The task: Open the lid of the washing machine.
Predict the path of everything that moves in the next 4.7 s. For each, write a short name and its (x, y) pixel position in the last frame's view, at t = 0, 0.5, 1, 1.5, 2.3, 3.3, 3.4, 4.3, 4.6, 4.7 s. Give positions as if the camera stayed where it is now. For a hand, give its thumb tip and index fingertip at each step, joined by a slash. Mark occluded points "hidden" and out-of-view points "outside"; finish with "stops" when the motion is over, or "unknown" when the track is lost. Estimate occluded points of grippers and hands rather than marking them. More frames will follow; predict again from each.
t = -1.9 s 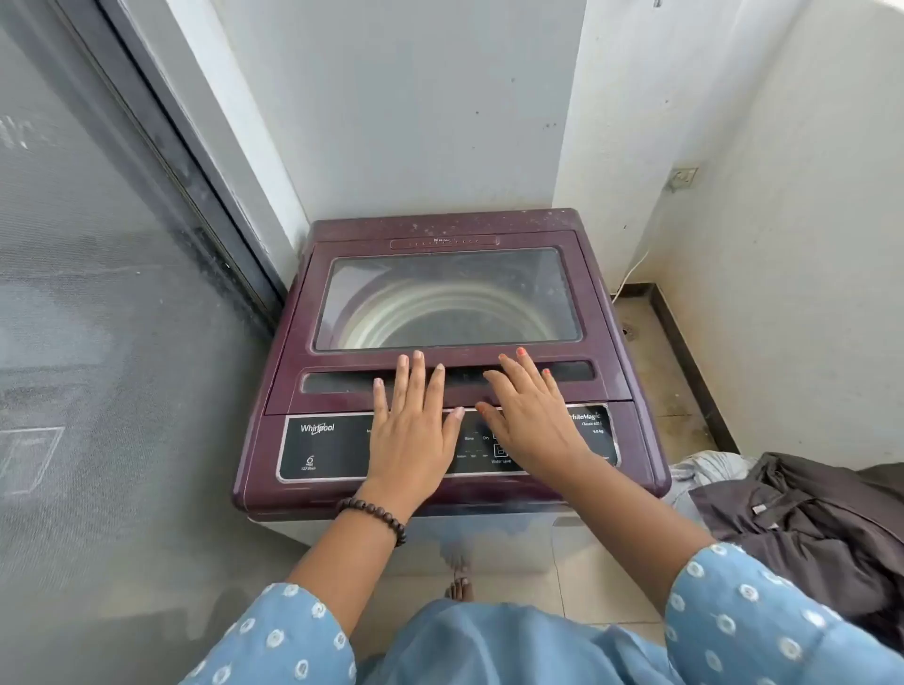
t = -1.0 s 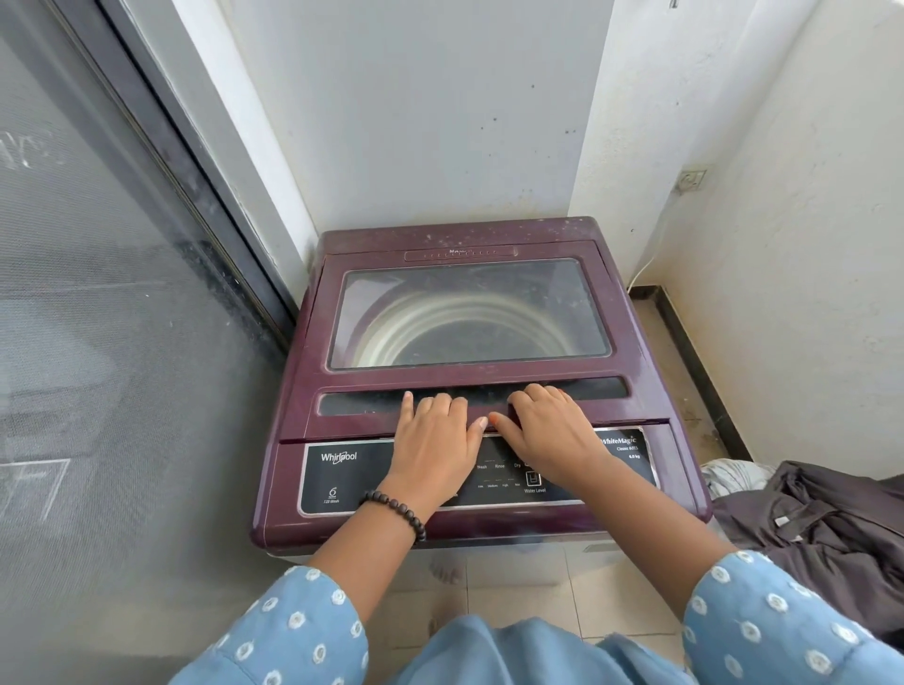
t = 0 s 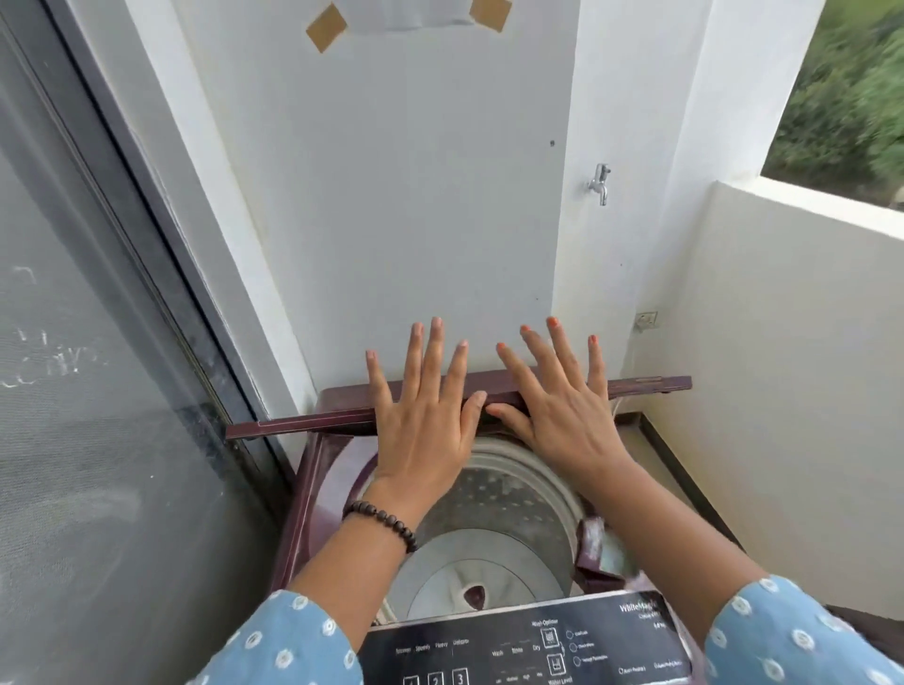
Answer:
maroon washing machine lid with glass window: (473, 400) (460, 349) (447, 331) (445, 332) (447, 340) (441, 320) stops
left hand: (476, 391)/(457, 343) (458, 262)/(442, 221) (445, 214)/(430, 179) (440, 242)/(426, 210) (441, 262)/(423, 223) (454, 309)/(439, 264) (461, 328)/(445, 282) (598, 450)/(581, 391) (787, 548)/(766, 472) (847, 589)/(829, 509)
right hand: (494, 400)/(505, 352) (479, 275)/(477, 247) (457, 228)/(465, 196) (451, 252)/(458, 220) (455, 260)/(463, 218) (460, 297)/(471, 251) (467, 316)/(481, 270) (617, 450)/(642, 399) (821, 553)/(858, 494) (902, 601)/outside

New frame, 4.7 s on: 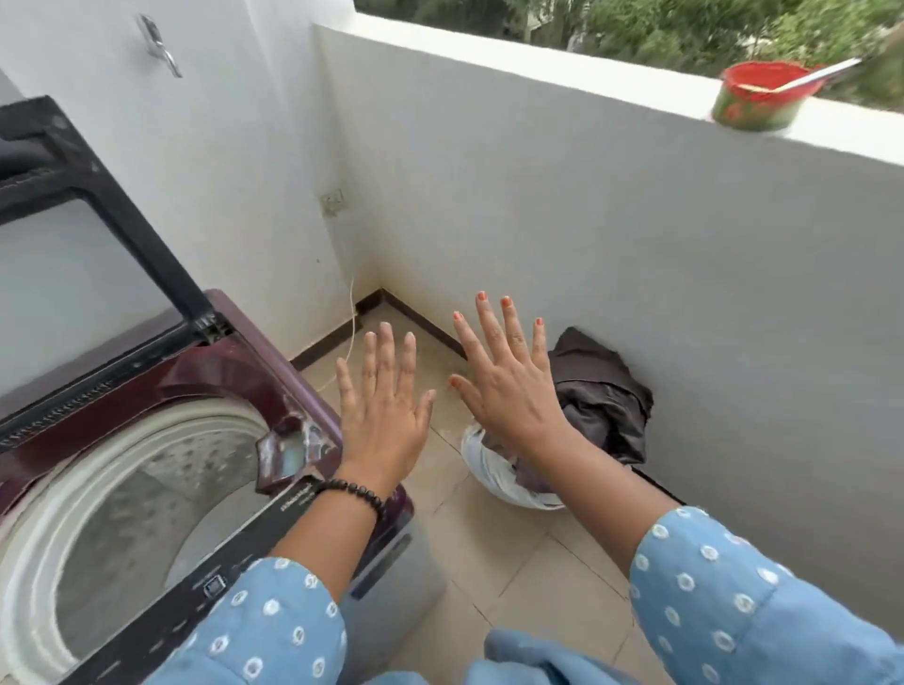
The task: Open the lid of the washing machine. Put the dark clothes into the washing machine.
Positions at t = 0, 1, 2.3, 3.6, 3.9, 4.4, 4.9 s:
dark brown garment: (593, 403) (593, 403) (573, 352) (601, 294) (603, 283) (609, 271) (598, 241)
left hand: (428, 387)/(400, 332) (550, 379)/(545, 347) (541, 339)/(515, 296) (548, 240)/(558, 241) (592, 167)/(608, 165) (541, 292)/(527, 223) (504, 251)/(499, 259)
right hand: (455, 375)/(463, 315) (570, 391)/(579, 356) (600, 302)/(587, 298) (660, 201)/(658, 176) (607, 242)/(654, 129) (626, 167)/(619, 149) (665, 120)/(670, 87)

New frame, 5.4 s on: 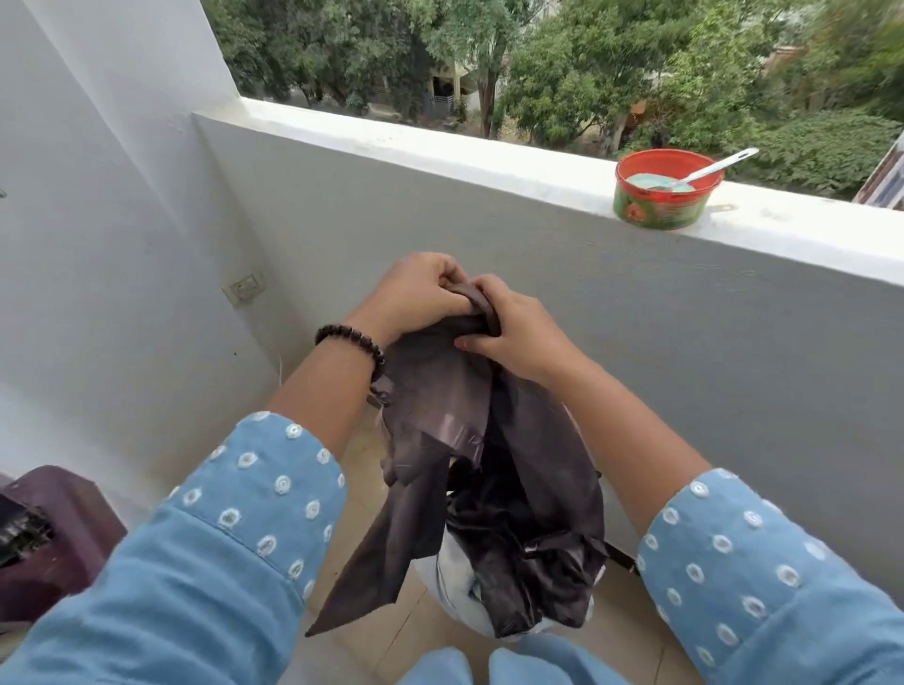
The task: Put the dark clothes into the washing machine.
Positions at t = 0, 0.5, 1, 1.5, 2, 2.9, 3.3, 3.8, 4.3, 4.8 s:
dark brown garment: (487, 445) (499, 419) (486, 441) (476, 446) (461, 438) (510, 425) (531, 411) (551, 428) (558, 395) (554, 432)
left hand: (481, 307)/(471, 294) (429, 298)/(429, 299) (437, 244)/(434, 250) (433, 251)/(431, 265) (414, 266)/(403, 300) (414, 350)/(422, 351) (457, 300)/(471, 306) (501, 256)/(478, 269) (437, 328)/(453, 326) (518, 269)/(499, 265)
right hand: (456, 345)/(464, 291) (489, 287)/(507, 261) (442, 351)/(468, 287) (436, 358)/(460, 309) (467, 315)/(475, 285) (539, 224)/(551, 250) (596, 177)/(584, 213) (504, 296)/(500, 285) (566, 171)/(570, 185) (502, 312)/(505, 286)

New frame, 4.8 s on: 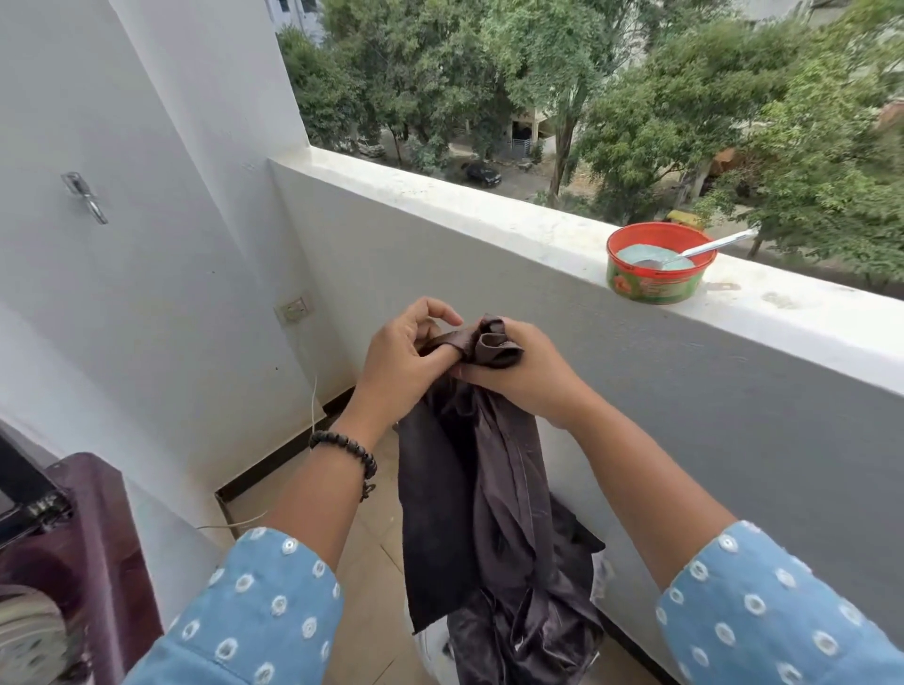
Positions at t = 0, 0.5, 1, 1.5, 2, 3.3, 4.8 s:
dark brown garment: (487, 501) (491, 444) (477, 492) (489, 439) (494, 469) (495, 467) (491, 430)
left hand: (470, 335)/(458, 329) (396, 385)/(404, 381) (461, 306)/(460, 309) (414, 444)/(416, 440) (445, 297)/(457, 302) (412, 187)/(440, 221) (376, 304)/(378, 266)
right hand: (456, 374)/(464, 349) (503, 257)/(525, 237) (433, 380)/(432, 323) (492, 274)/(497, 257) (434, 362)/(444, 299) (424, 413)/(445, 353) (532, 383)/(514, 360)

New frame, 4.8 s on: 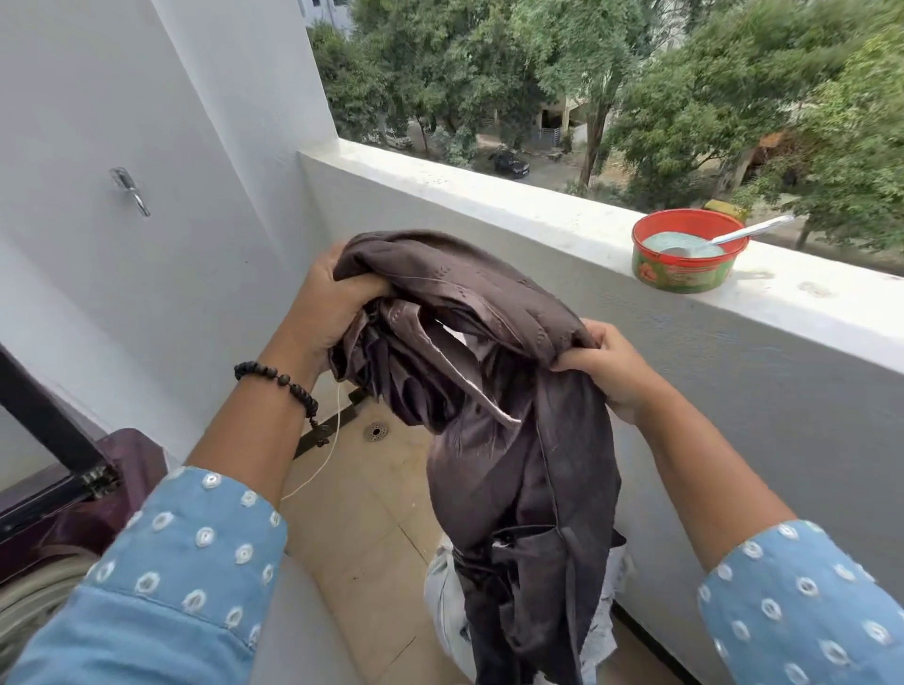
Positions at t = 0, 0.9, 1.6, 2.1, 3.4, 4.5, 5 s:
dark brown garment: (508, 417) (501, 434) (506, 446) (511, 442) (512, 419) (512, 451) (481, 384)
left hand: (398, 290)/(401, 253) (396, 288)/(408, 279) (479, 391)/(438, 281) (486, 319)/(473, 274) (482, 393)/(483, 378) (489, 397)/(481, 340) (422, 315)/(408, 267)
right hand: (551, 371)/(534, 348) (479, 384)/(476, 345) (522, 338)/(494, 320) (510, 385)/(509, 292) (507, 375)/(497, 334) (501, 340)/(492, 308) (489, 404)/(481, 357)

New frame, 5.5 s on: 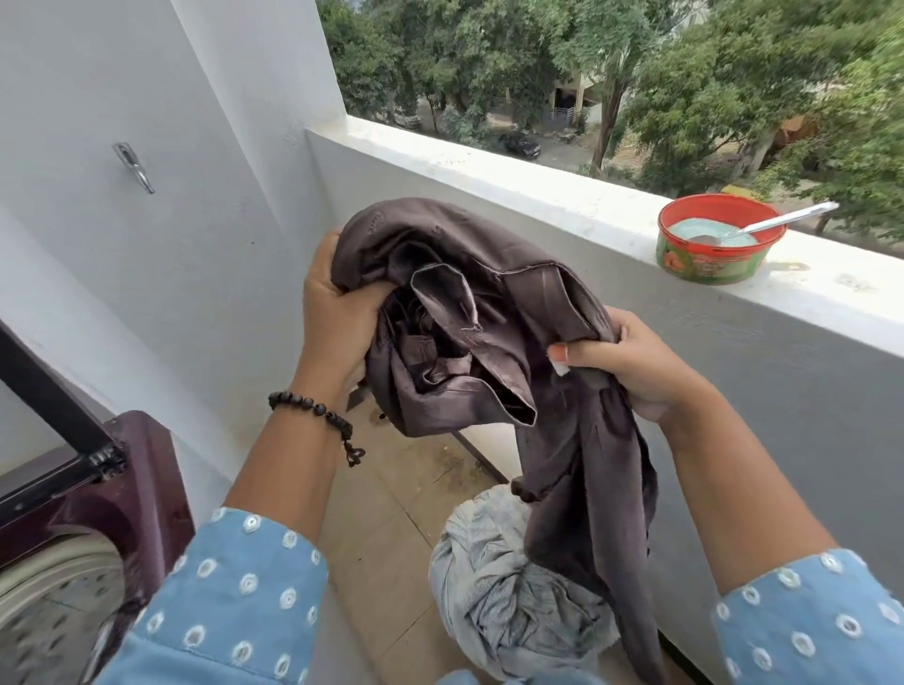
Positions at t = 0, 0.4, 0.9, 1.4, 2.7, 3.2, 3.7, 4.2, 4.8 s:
dark brown garment: (501, 360) (480, 369) (503, 379) (492, 422) (474, 411) (461, 400) (454, 370) (442, 359) (488, 390)
left hand: (410, 278)/(387, 235) (380, 283)/(357, 261) (414, 406)/(389, 358) (479, 394)/(462, 277) (473, 399)/(487, 282) (440, 318)/(443, 236) (382, 297)/(386, 245) (357, 268)/(357, 269) (382, 379)/(334, 285)
right hand: (553, 360)/(553, 350) (513, 431)/(516, 349) (520, 361)/(520, 298) (486, 372)/(448, 293) (467, 384)/(452, 325) (514, 410)/(483, 366) (508, 344)/(498, 311) (486, 404)/(490, 322) (526, 370)/(496, 314)

